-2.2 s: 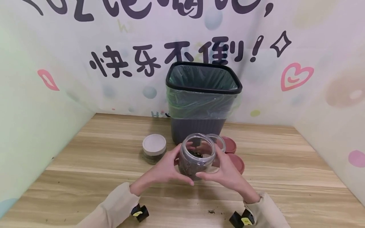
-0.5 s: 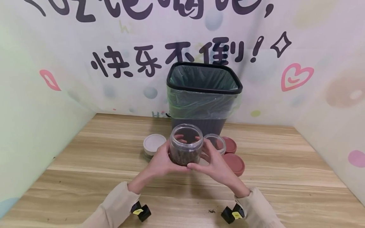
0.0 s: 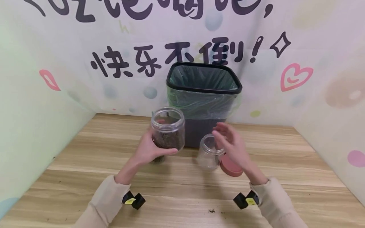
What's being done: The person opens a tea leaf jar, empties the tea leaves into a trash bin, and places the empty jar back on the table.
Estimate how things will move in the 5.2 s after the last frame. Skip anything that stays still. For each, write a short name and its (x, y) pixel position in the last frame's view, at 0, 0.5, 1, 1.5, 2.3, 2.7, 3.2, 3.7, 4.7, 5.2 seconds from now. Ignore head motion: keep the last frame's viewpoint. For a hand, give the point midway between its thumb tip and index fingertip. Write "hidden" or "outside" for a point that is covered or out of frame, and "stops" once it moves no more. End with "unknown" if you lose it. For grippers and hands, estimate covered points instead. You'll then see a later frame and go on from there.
large clear open jar: (169, 130) (150, 103) (148, 74) (158, 56) (168, 50) (173, 49) (174, 50) (177, 50) (182, 51) (184, 53)
left hand: (170, 134) (152, 107) (149, 82) (153, 65) (161, 54) (164, 53) (166, 52) (169, 49) (175, 47) (177, 47)
right hand: (214, 129) (242, 96) (241, 76) (233, 85) stops

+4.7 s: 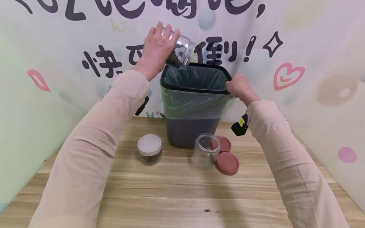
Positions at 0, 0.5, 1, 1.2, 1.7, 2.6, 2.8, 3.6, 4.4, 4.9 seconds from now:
large clear open jar: (176, 50) (177, 52) (179, 53) (178, 53) (179, 54) stops
left hand: (168, 46) (170, 47) (172, 46) (172, 46) (173, 47) (175, 48) (176, 46) stops

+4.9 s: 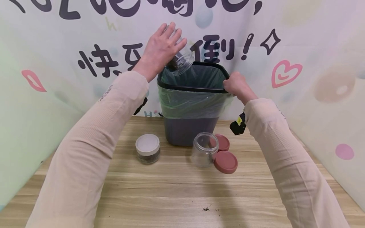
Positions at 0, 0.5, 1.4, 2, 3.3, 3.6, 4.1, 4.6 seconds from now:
large clear open jar: (177, 54) (178, 54) (179, 55) (180, 55) (182, 59) (182, 60) (182, 60) (178, 59)
left hand: (174, 42) (176, 41) (177, 42) (179, 42) (186, 48) (185, 50) (182, 50) (170, 57)

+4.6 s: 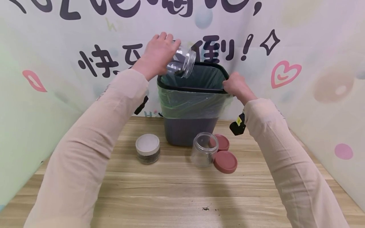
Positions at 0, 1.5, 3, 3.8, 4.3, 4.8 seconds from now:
left hand: (170, 57) (186, 51) (165, 54) (186, 56) (181, 54) (169, 51)

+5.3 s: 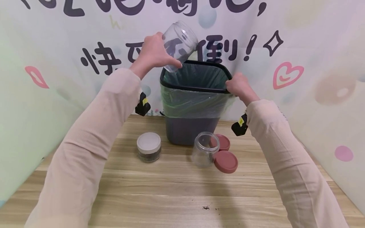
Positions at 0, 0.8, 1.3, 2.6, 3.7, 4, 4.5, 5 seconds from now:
large clear open jar: (177, 46) (156, 50) (151, 83) (180, 153) (177, 157) (177, 156) (178, 153) (179, 151)
left hand: (173, 52) (158, 54) (157, 88) (178, 157) (173, 161) (172, 161) (173, 159) (173, 156)
right hand: (230, 84) (231, 82) (240, 86) (182, 154) (179, 159) (179, 158) stops

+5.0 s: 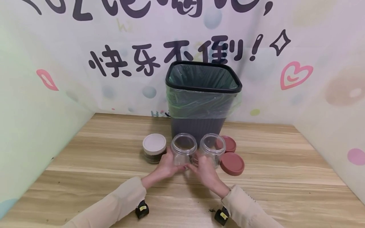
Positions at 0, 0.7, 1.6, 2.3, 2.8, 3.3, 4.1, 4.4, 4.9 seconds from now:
small tea jar with white lid: (155, 148) (155, 148) (155, 148) (154, 149) (154, 156) (163, 166) (178, 173) (182, 174) (186, 175)
left hand: (178, 157) (175, 155) (148, 158) (152, 148) (153, 155) (162, 166) (177, 175) (182, 176) (186, 179)
right hand: (187, 158) (191, 160) (167, 166) (161, 155) (162, 161) (168, 166) (176, 170) (180, 171) (184, 172)

